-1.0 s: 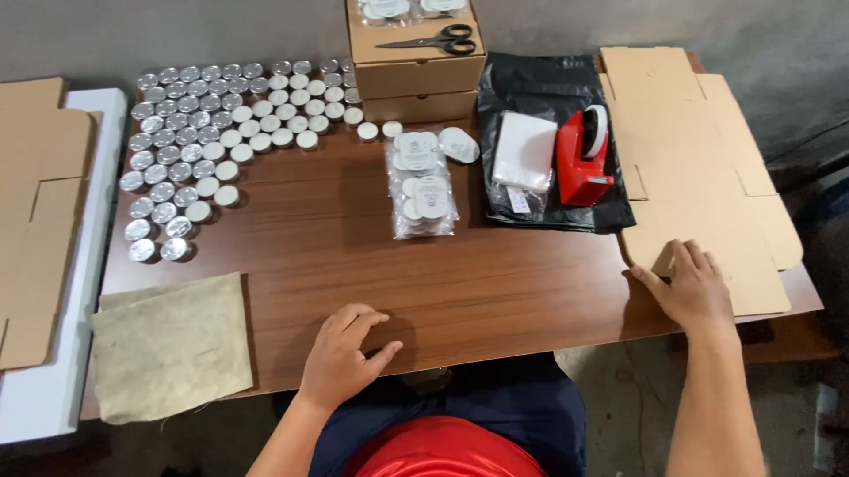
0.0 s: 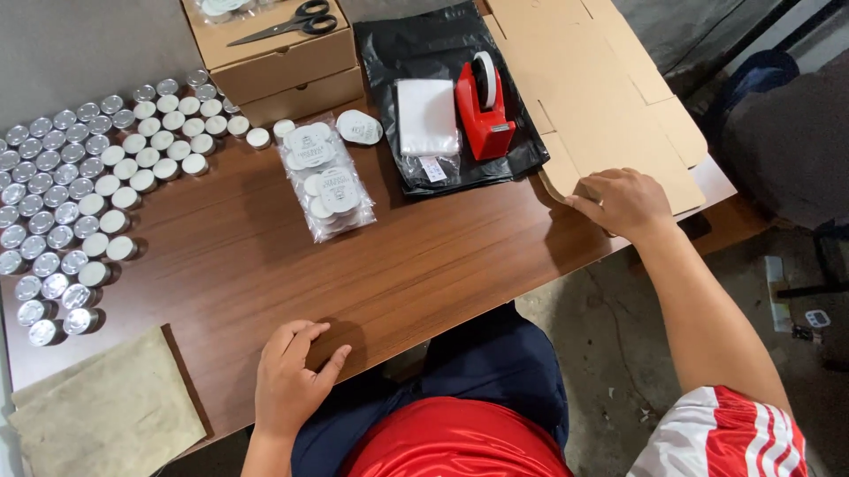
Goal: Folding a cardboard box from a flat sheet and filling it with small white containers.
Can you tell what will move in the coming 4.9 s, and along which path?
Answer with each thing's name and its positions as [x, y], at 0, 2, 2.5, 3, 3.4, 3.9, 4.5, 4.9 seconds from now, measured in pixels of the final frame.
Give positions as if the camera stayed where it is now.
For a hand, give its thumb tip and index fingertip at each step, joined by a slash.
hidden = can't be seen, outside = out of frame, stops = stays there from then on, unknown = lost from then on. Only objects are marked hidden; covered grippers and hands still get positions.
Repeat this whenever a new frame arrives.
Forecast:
brown die-cut cardboard box blank: [597, 95] [208, 359] [308, 403] [326, 371] [323, 380] [293, 386] [291, 390] [285, 381]
left hand: [345, 345]/[325, 330] outside outside/[120, 464] [161, 438]/[166, 430] [149, 429]/[171, 435] [86, 475]/[109, 463] outside/[80, 461] [140, 458]/[114, 453]
right hand: [568, 199]/[588, 199] [506, 352]/[511, 368] [477, 425]/[463, 419] [484, 432]/[455, 383] [296, 316]/[278, 275] [231, 291]/[214, 256] [246, 289]/[213, 269] [253, 284]/[217, 263]

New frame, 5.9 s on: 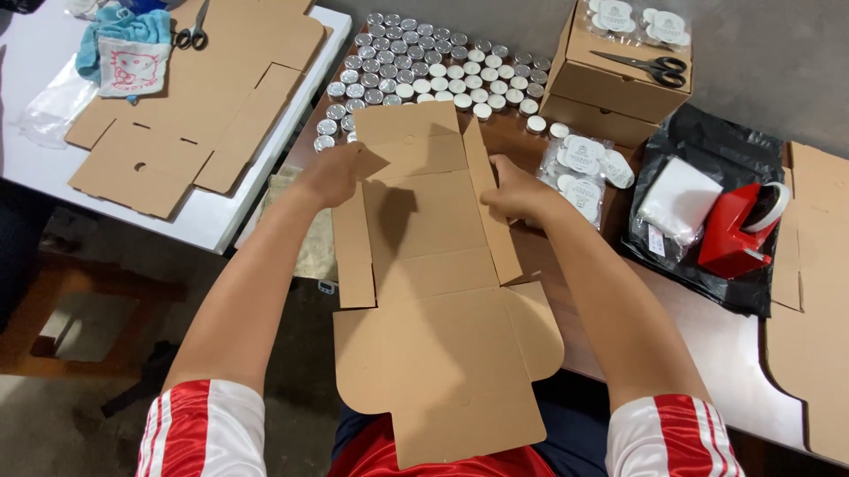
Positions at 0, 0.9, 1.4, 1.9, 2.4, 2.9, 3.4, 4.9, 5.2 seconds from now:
left hand: [350, 181]/[359, 152] [365, 182]/[372, 163] [367, 182]/[374, 161] [362, 177]/[365, 152] [374, 187]/[367, 152] [371, 188]/[352, 146] [388, 182]/[393, 179] [386, 186]/[371, 142] [384, 175]/[364, 138]
right hand: [482, 202]/[490, 160] [480, 174]/[484, 150] [487, 169]/[493, 140] [490, 173]/[502, 146] [485, 175]/[497, 152] [479, 172]/[503, 146] [487, 179]/[463, 177] [468, 190]/[473, 144] [465, 163]/[484, 132]

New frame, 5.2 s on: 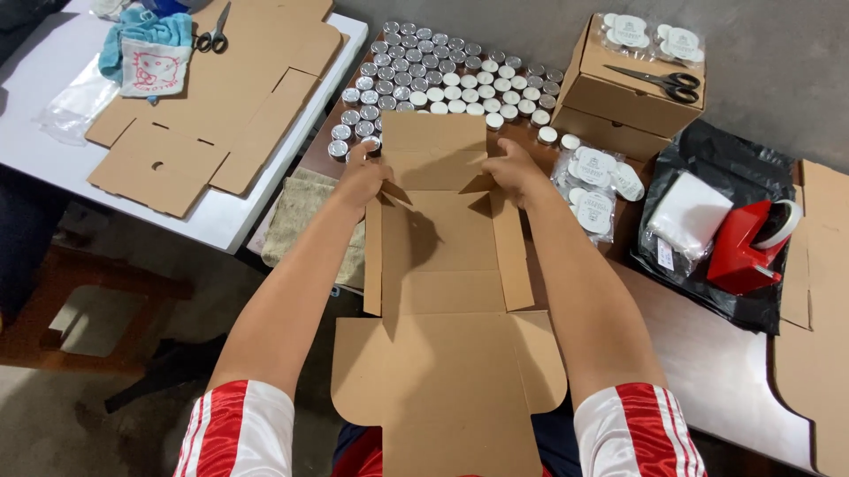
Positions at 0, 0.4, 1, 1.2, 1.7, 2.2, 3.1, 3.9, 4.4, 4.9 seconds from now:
left hand: [395, 182]/[376, 145] [387, 182]/[394, 163] [389, 170]/[407, 158] [383, 169]/[407, 158] [392, 195]/[405, 163] [407, 176]/[408, 163] [384, 191]/[413, 165] [394, 186]/[388, 180] [405, 179]/[397, 183] [405, 185]/[418, 173]
right hand: [475, 173]/[495, 143] [488, 173]/[480, 155] [497, 168]/[477, 153] [488, 156]/[466, 159] [485, 164]/[479, 153] [499, 143]/[479, 151] [474, 190]/[476, 160] [478, 184]/[483, 181] [478, 185]/[475, 183] [493, 198]/[502, 154]

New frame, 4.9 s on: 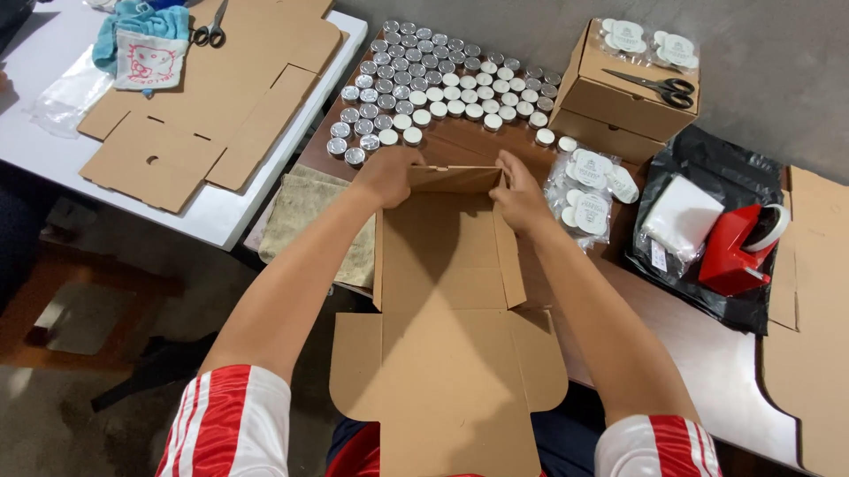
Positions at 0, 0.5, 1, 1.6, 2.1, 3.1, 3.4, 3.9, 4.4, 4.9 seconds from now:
right hand: [492, 198]/[501, 153] [531, 250]/[502, 211] [521, 267]/[508, 259] [524, 273]/[512, 271] [508, 293]/[510, 290] [513, 300]/[509, 288] [518, 298]/[509, 291] [517, 298]/[517, 299] [489, 262]/[486, 242] [490, 258]/[466, 246]

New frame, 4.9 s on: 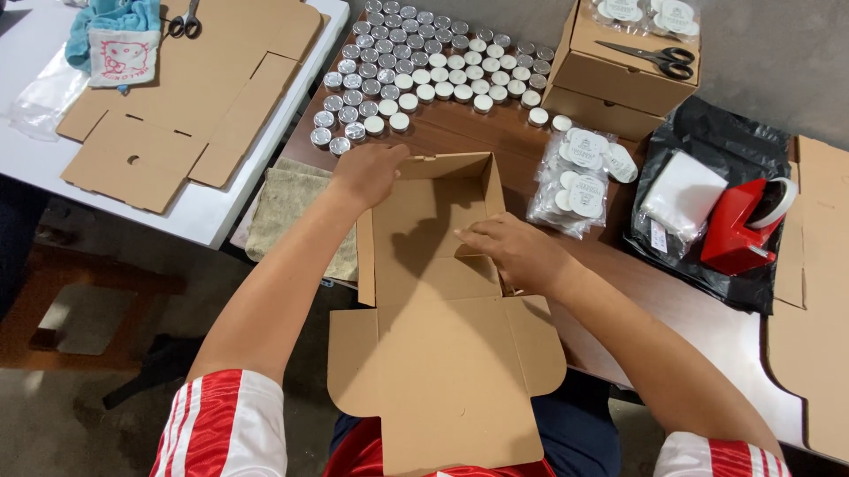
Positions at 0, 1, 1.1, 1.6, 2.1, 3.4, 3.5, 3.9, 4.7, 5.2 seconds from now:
brown die-cut cardboard box blank: [442, 291] [440, 292] [439, 293] [436, 294] [435, 293] [438, 293] [437, 293] [437, 293] [435, 231] [436, 229]
left hand: [396, 171]/[400, 165] [394, 173]/[397, 164] [395, 173]/[397, 164] [397, 171]/[399, 162] [397, 175]/[397, 167] [403, 253]/[398, 225] [401, 253]/[397, 225] [402, 254]/[396, 224] [387, 248]/[399, 209] [352, 256]/[358, 200]
right hand: [482, 248]/[456, 236] [371, 293]/[383, 282] [367, 292]/[378, 280] [409, 249]/[402, 235] [497, 291]/[475, 253] [525, 276]/[499, 238] [537, 297]/[511, 270] [568, 373]/[517, 312] [543, 233]/[536, 253] [541, 240]/[538, 259]

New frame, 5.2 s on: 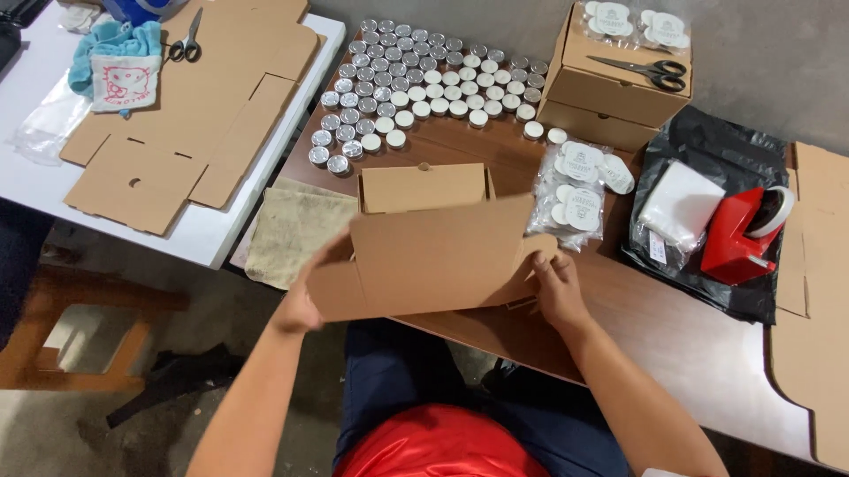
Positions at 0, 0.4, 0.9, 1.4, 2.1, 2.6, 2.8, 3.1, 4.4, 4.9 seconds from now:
brown die-cut cardboard box blank: [432, 246] [459, 276] [460, 273] [458, 274] [459, 276] [462, 280] [453, 271] [453, 277] [450, 288] [451, 288]
left hand: [348, 278]/[354, 221] [368, 382]/[394, 306] [393, 214]/[404, 184] [431, 217]/[411, 188] [431, 204]/[426, 199] [455, 203]/[454, 200] [453, 200]/[457, 199] [453, 207]/[463, 199] [441, 202]/[454, 197] [444, 205]/[448, 205]
right hand: [538, 254]/[535, 273] [604, 268]/[562, 285] [608, 263]/[571, 285] [598, 257]/[566, 285] [591, 255]/[560, 286] [591, 255]/[560, 287] [585, 258]/[551, 291] stops

